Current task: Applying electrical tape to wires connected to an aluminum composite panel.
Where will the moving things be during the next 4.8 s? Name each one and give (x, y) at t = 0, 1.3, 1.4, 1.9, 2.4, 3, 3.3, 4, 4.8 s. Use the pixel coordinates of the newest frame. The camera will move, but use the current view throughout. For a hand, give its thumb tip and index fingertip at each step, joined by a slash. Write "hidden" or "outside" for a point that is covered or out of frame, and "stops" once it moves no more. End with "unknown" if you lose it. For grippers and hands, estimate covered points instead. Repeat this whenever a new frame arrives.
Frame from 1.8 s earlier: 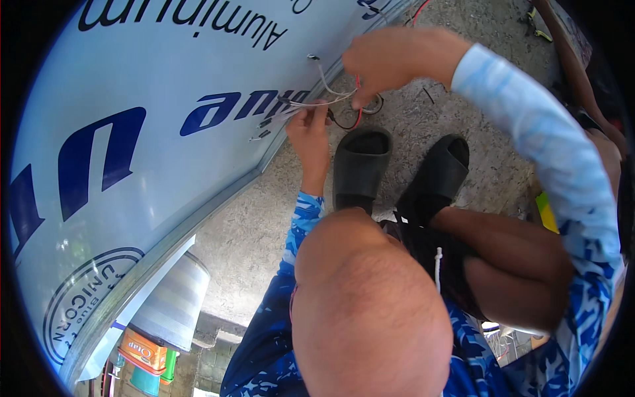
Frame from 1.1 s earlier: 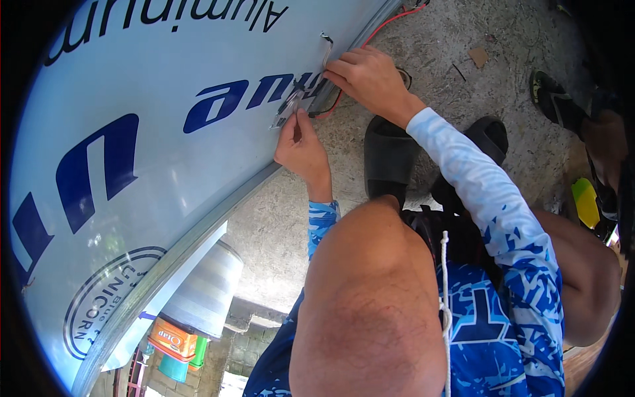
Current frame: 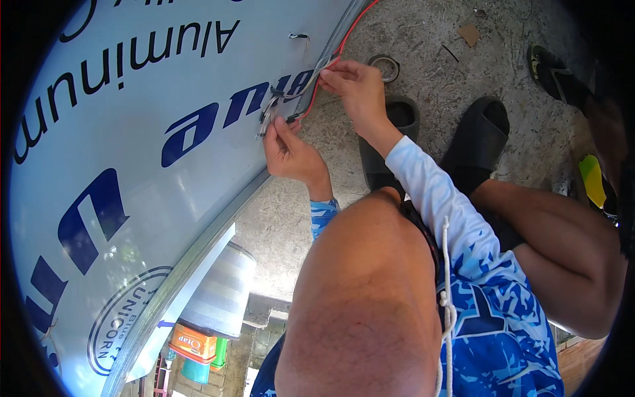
bunch of red, black and white wires: (317, 75) (317, 66) (318, 65) (317, 64) (323, 60) (324, 60) (325, 57) (330, 52) (332, 52)
left hand: (280, 117)/(279, 115) (299, 100)/(307, 114) (300, 101)/(305, 113) (299, 103)/(304, 113) (299, 102)/(308, 118) (299, 103)/(308, 119) (326, 109)/(328, 121) (374, 94)/(368, 105) (389, 78)/(383, 69)
right hand: (322, 72)/(325, 69) (321, 62)/(342, 21) (322, 64)/(320, 21) (328, 56)/(324, 15) (346, 24)/(352, 13) (340, 33)/(346, 25) (335, 47)/(353, 39) (340, 49)/(345, 57) (401, 68)/(397, 52)

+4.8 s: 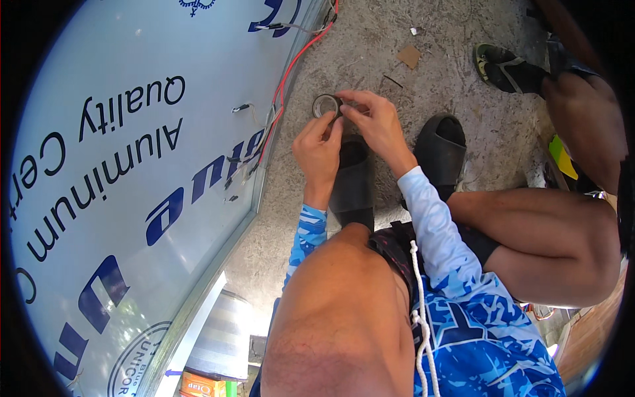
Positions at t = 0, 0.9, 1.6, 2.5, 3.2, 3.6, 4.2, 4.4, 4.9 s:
black electrical tape roll: (326, 107) (347, 104) (400, 79) (581, 326) hidden hidden hidden hidden hidden
left hand: (339, 120)/(332, 112) (361, 112)/(355, 98) (417, 86)/(401, 75) (548, 384)/(582, 344) (559, 365)/(583, 347) (554, 386)/(574, 360) (548, 308)/(560, 301) (552, 285)/(567, 264) (544, 302)/(567, 275)
right hand: (348, 108)/(343, 92) (378, 82)/(375, 71) (456, 66)/(451, 61) unknown

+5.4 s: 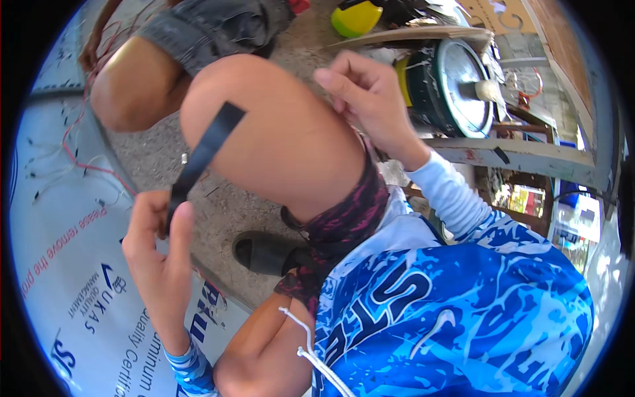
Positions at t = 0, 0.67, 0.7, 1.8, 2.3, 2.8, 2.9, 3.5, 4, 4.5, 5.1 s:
black electrical tape roll: (171, 210) (165, 238) (167, 233) (267, 179) (275, 145) (237, 182) (267, 153) (244, 191) (268, 150) (253, 190) (252, 179)
white-handled scissors: hidden hidden hidden hidden hidden (431, 131) (504, 150) (379, 218) (379, 177) (354, 197) (356, 187)
left hand: (188, 202)/(179, 204) (180, 229)/(172, 217) (187, 221)/(179, 209) (277, 175)/(260, 163) (278, 165)/(264, 172) (245, 179)/(240, 181) (262, 161)/(258, 159) (251, 171)/(244, 154) (262, 155)/(260, 156) (254, 177)/(248, 163) (255, 165)/(248, 158)
right hand: (322, 86)/(341, 97) (211, 160)/(197, 146) (208, 162)/(196, 149) (153, 210)/(160, 217) (149, 204)/(149, 207) (325, 216)/(338, 219) (431, 247)/(416, 231) (404, 309)/(359, 240) (402, 286)/(369, 218) (379, 300)/(357, 231) (368, 284)/(363, 220)

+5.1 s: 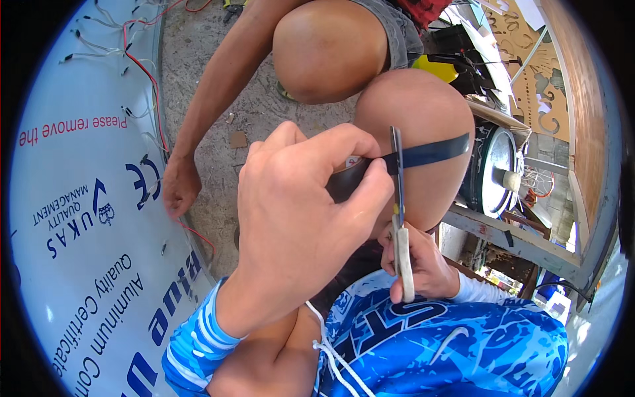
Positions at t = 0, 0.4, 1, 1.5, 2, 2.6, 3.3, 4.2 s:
black electrical tape roll: (349, 179) (251, 209) (213, 215) (212, 211) (212, 207) (168, 199) (375, 138) (403, 136)
white-handled scissors: (399, 218) (399, 221) (328, 219) (311, 224) (306, 227) (324, 286) (469, 75) (419, 61)
bunch of red, black and white wires: (190, 230) (190, 230) (175, 212) (175, 193) (175, 186) (154, 169) stops
left hand: (360, 168)/(354, 159) (288, 199)/(287, 186) (217, 208)/(215, 205) (212, 206)/(210, 205) (213, 204)/(212, 204) (181, 183)/(177, 182) (344, 161)/(380, 114) (404, 167)/(377, 85)
right hand: (388, 303)/(389, 248) (395, 297)/(386, 241) (342, 287)/(331, 235) (332, 283)/(319, 241) (318, 274)/(325, 243) (364, 318)/(337, 295) (441, 127)/(443, 90) (415, 156)/(412, 106)

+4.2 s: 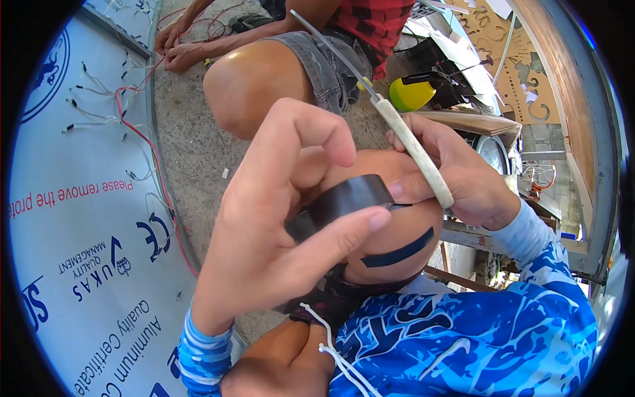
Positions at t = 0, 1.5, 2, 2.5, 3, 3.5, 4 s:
black electrical tape roll: (342, 206) (305, 209) (304, 212) (304, 204) (245, 242) (245, 248) (246, 251)
white-handled scissors: (381, 103) (402, 262) (391, 235) (392, 233) (384, 252) (478, 251) hidden
cut strip of black tape: hidden hidden hidden (368, 172) (368, 172) (368, 172) (366, 192)
left hand: (369, 217)/(332, 149) (310, 222)/(298, 182) (310, 224)/(298, 178) (308, 221)/(295, 174) (259, 242)/(245, 220) (257, 239)/(249, 231) (356, 201)/(345, 198)
right hand: (386, 199)/(384, 147) (382, 355)/(398, 305) (360, 339)/(388, 286) (363, 326)/(393, 288) (362, 330)/(382, 282) (494, 274)/(458, 263) (213, 164)/(209, 169)

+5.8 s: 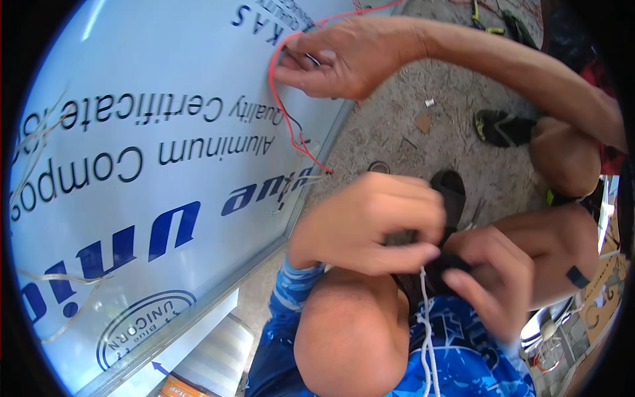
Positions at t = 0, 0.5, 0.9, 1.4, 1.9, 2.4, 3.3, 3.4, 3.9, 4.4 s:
cut strip of black tape: (449, 262) (312, 222) (337, 201) (298, 190) (348, 169) (331, 182) (333, 154) (334, 154) (337, 154) (343, 160)
bunch of red, black and white wires: (299, 145) (299, 145) (299, 145) (336, 154) (345, 154) (334, 159) (348, 168) (347, 167) (346, 164) (351, 172)
left hand: (426, 251)/(420, 243) (291, 254)/(284, 245) (307, 220)/(298, 221) (293, 193)/(284, 189) (334, 180)/(330, 171) (326, 190)/(322, 188) (332, 152)/(335, 161) (333, 152)/(336, 162) (337, 152)/(340, 157) (341, 159)/(343, 163)
right hand: (446, 279)/(467, 261) (320, 217)/(295, 192) (339, 191)/(336, 193) (352, 188)/(354, 178) (349, 170)/(343, 172) (354, 151)/(349, 155) (356, 158)/(348, 151) (353, 158)/(345, 150) (351, 157)/(345, 152) (356, 164)/(351, 160)

